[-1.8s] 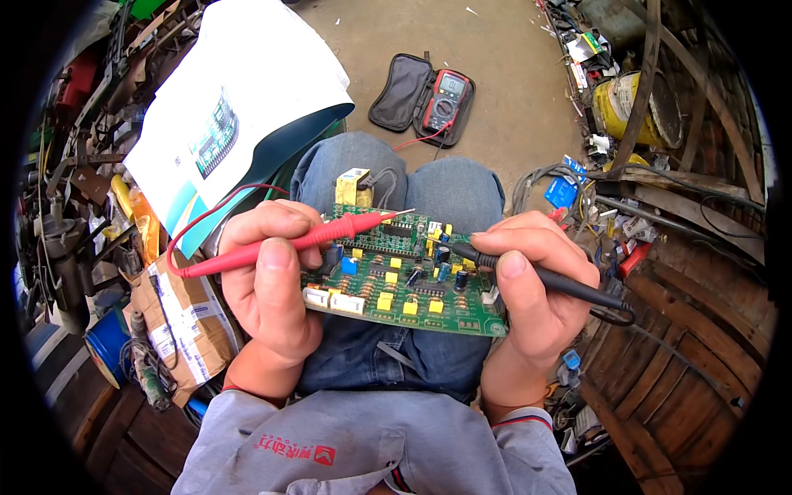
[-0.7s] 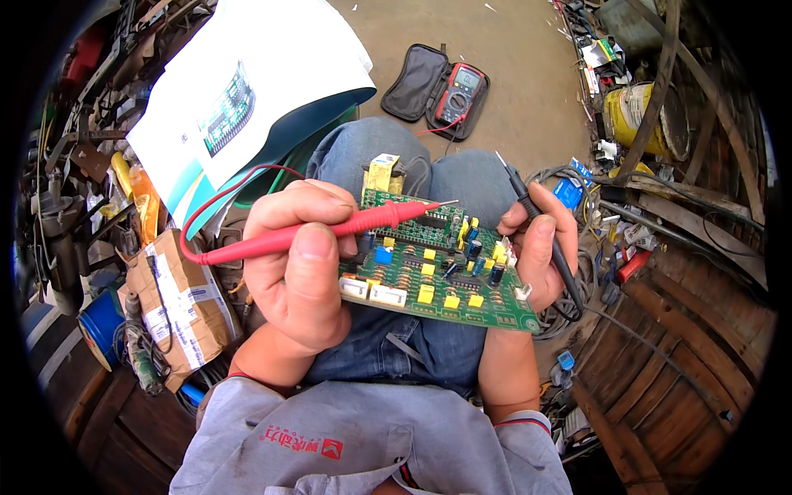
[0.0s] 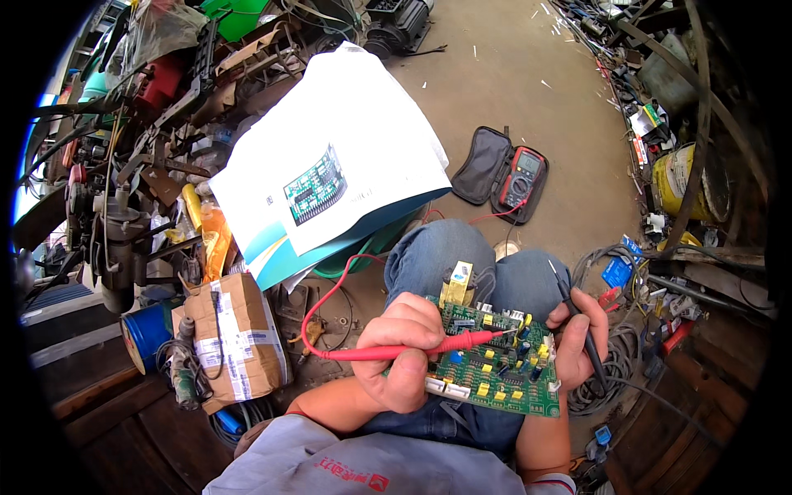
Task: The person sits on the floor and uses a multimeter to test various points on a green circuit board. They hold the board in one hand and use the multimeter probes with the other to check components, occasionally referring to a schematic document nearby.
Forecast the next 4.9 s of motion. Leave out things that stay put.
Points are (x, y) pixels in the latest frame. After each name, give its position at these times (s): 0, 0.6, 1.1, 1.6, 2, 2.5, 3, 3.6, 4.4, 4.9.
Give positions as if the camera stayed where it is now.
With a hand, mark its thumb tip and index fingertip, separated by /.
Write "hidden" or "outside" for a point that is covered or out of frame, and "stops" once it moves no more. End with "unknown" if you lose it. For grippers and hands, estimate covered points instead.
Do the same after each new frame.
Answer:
green circuit board: (497, 360) (660, 321) (668, 234) (672, 237) (665, 248) (639, 292) (670, 280) (601, 204) (601, 222) (602, 228)
red multimeter probe: (427, 346) (636, 179) (633, 104) (641, 100) (628, 107) (649, 136) (677, 133) (696, 168) (705, 196) (708, 204)
black multimeter probe: (579, 322) (657, 247) (689, 202) (689, 203) (689, 204) hidden hidden hidden hidden hidden
left hand: (420, 354)/(432, 339) (669, 209)/(654, 213) (647, 108)/(643, 130) (649, 106)/(645, 122) (640, 112)/(634, 123) (661, 147)/(654, 165) (681, 149)/(671, 167) (689, 179)/(676, 177) (695, 214)/(683, 188) (696, 222)/(682, 217)
right hand: (581, 318)/(576, 290) (671, 320)/(661, 283) (703, 191)/(689, 180) (693, 181)/(673, 166) (710, 209)/(692, 193) (696, 203)/(681, 190) (693, 209)/(686, 196) (680, 190)/(681, 178) stops

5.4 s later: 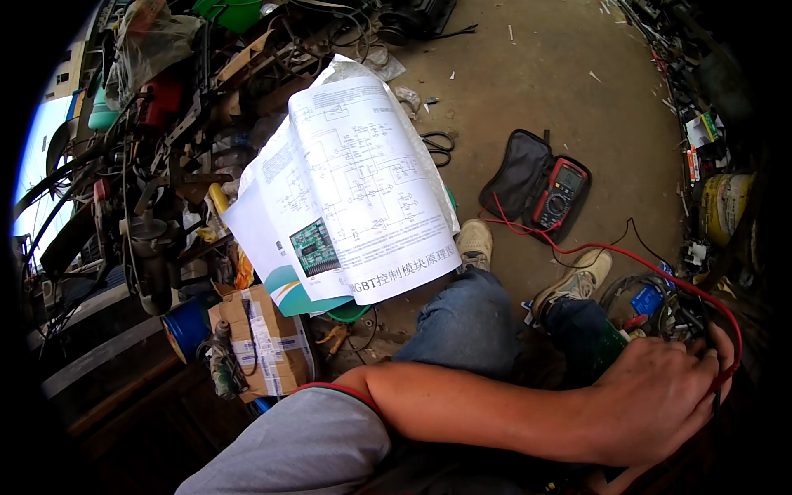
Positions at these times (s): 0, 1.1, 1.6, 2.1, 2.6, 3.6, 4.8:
green circuit board: (608, 346) (609, 345) (651, 460) (651, 388) (662, 384) stops
red multimeter probe: (723, 377) (723, 375) (720, 334) (690, 312) (691, 312) (690, 323) (692, 315)
left hand: (700, 396)/(691, 376) (705, 389)/(708, 343) (724, 360)/(719, 343) (717, 305)/(714, 294) (703, 275)/(700, 285) (705, 293)/(698, 296) (708, 291)/(700, 288)
right hand: (707, 341)/(718, 317) (708, 345)/(718, 312) (723, 357)/(718, 316) (682, 322)/(657, 302) (691, 333)/(670, 321) (691, 334)/(672, 319) (683, 330)/(671, 313)

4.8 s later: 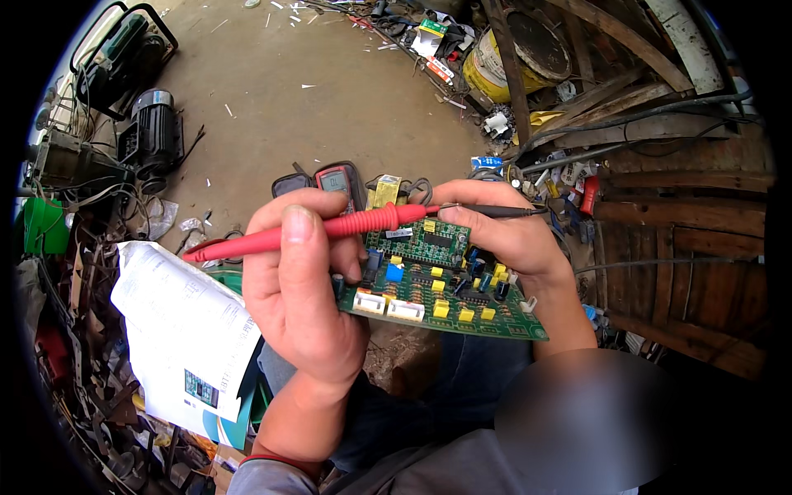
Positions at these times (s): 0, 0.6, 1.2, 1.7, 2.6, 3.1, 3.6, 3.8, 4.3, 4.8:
green circuit board: (433, 272) (394, 260) (407, 259) (410, 254) (413, 256) (417, 257) (422, 255) (421, 253) (427, 259) (431, 258)
red multimeter probe: (322, 230) (294, 188) (305, 193) (307, 191) (309, 204) (311, 207) (297, 195) stops
black multimeter probe: (493, 210) (488, 200) (510, 198) (514, 198) (516, 198) (525, 198) (528, 192) stops
left hand: (280, 214)/(332, 198) (240, 190)/(283, 171) (241, 185)/(289, 177) (240, 184)/(286, 177) (236, 191)/(287, 181) (237, 192)/(290, 182) (240, 180)/(280, 178) (243, 175)/(282, 173) (246, 177)/(282, 176) (249, 177)/(284, 176)
right hand: (438, 213)/(422, 211) (443, 218)/(441, 175) (471, 203)/(462, 161) (475, 203)/(464, 162) (478, 200)/(465, 160) (492, 201)/(478, 159) (508, 192)/(482, 156) (516, 190)/(484, 158) (544, 195)/(496, 162) (551, 197)/(499, 165)

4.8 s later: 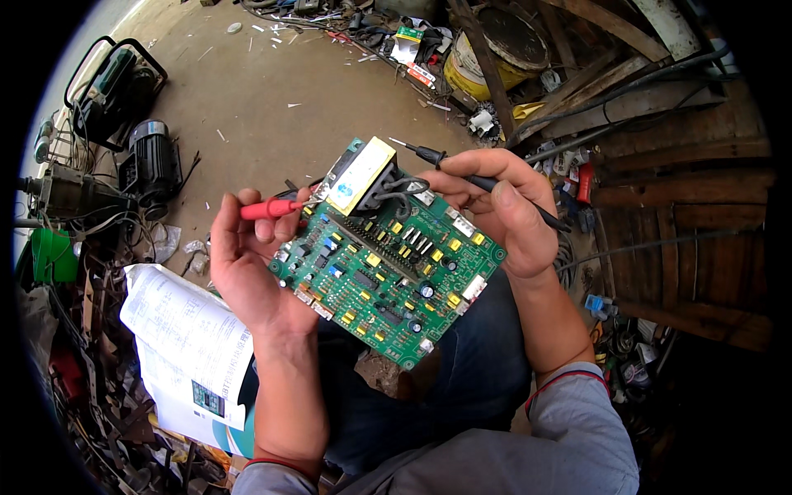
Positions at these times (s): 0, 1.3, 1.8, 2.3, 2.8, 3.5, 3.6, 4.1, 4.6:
green circuit board: (384, 256) (381, 256) (384, 256) (382, 258) (392, 246) (366, 248) (371, 248) (338, 265) (331, 272)
red multimeter probe: (264, 210) (266, 210) (268, 210) (265, 211) (280, 218) (261, 216) (263, 216) (242, 220) (245, 223)
black multimeter probe: (483, 181) (480, 182) (481, 182) (476, 183) (444, 177) (445, 205) (449, 205) (458, 215) (431, 247)
left hand: (222, 198)/(251, 194) (221, 199)/(254, 196) (225, 198)/(255, 191) (225, 202)/(254, 196) (232, 214)/(268, 202) (223, 216)/(252, 202) (226, 217)/(258, 203) (204, 225)/(227, 214) (209, 229)/(228, 218)
right hand: (503, 184)/(449, 160) (488, 189)/(444, 160) (488, 190)/(445, 161) (475, 177)/(434, 161) (456, 161)/(418, 165) (417, 196)/(389, 198) (423, 194)/(394, 198) (425, 206)/(390, 211) (391, 245)/(372, 232)

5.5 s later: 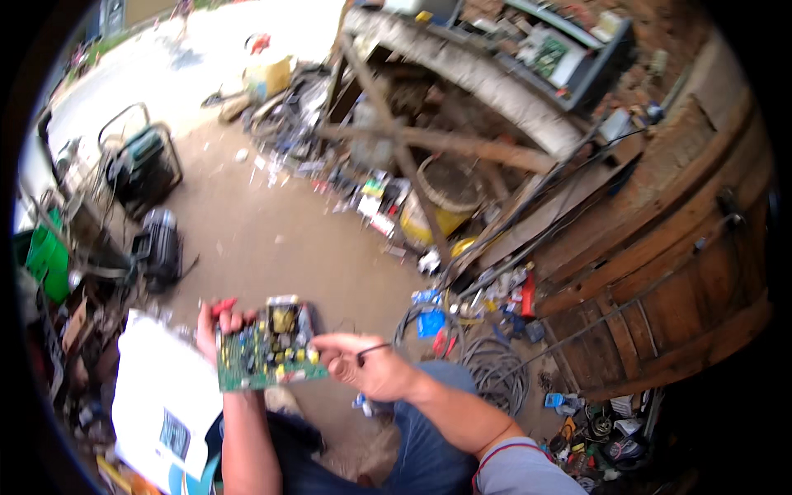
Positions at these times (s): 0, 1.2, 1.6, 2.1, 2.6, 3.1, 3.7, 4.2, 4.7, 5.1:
green circuit board: (270, 350) (300, 357) (308, 353) (305, 351) (307, 357) (307, 357) (310, 355) (312, 356) (262, 377) (278, 385)
red multimeter probe: (222, 307) (234, 312) (237, 314) (238, 317) (238, 328) (238, 330) (240, 325) (241, 323) (223, 300) (239, 304)
black multimeter probe: (364, 354) (386, 319) (388, 314) (383, 315) (384, 314) (384, 314) (384, 314) (384, 315) (349, 363) (356, 364)
left hand: (201, 302)/(222, 302) (196, 306)/(223, 295) (199, 309)/(229, 297) (197, 313)/(226, 301) (199, 320)/(231, 314) (200, 321)/(233, 315) (201, 320)/(234, 310) (203, 319)/(231, 308) (195, 290)/(220, 286) (221, 285)/(254, 300)
right hand: (325, 365)/(311, 344) (358, 318)/(339, 318) (360, 316)/(341, 317) (355, 319)/(337, 318) (357, 319)/(338, 318) (356, 319)/(337, 317) (357, 317)/(336, 318) (357, 320)/(337, 320) (322, 379)/(316, 370) (330, 376)/(332, 379)

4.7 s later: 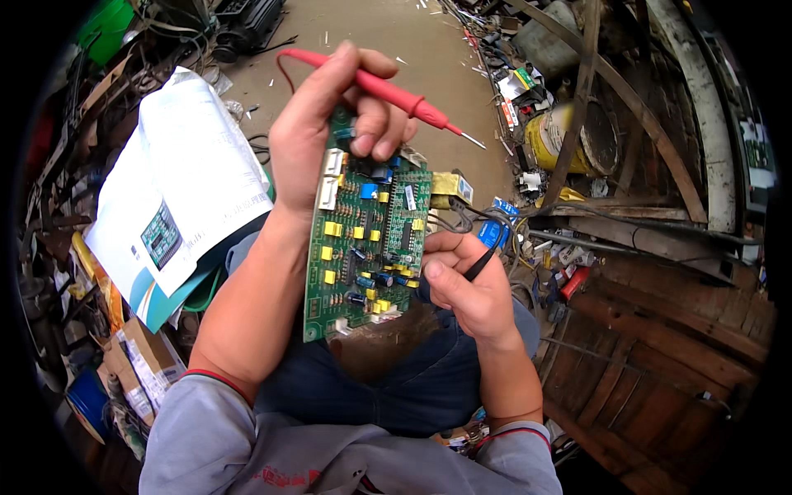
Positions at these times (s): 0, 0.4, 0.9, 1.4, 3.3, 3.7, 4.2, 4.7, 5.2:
green circuit board: (365, 235) (376, 253) (367, 262) (365, 268) (362, 281) stops
red multimeter probe: (381, 89) (419, 111) (438, 107) (448, 118) (470, 139) stops
black multimeter probe: (478, 266) (484, 272) (547, 338) (509, 309) (499, 305) (499, 305) (492, 307) stops
left hand: (332, 49)/(395, 64) (411, 63)/(450, 121) (453, 76)/(476, 129) (475, 100)/(485, 139) (503, 132)/(499, 180) (505, 137)/(499, 184) stops
right hand: (433, 268)/(422, 246) (438, 265)/(434, 267) (643, 283)/(548, 315) (533, 347)/(538, 278) (468, 296)/(491, 270) (468, 296)/(491, 270) (453, 293)/(477, 270) (448, 295)/(472, 273) (448, 292)/(469, 271)

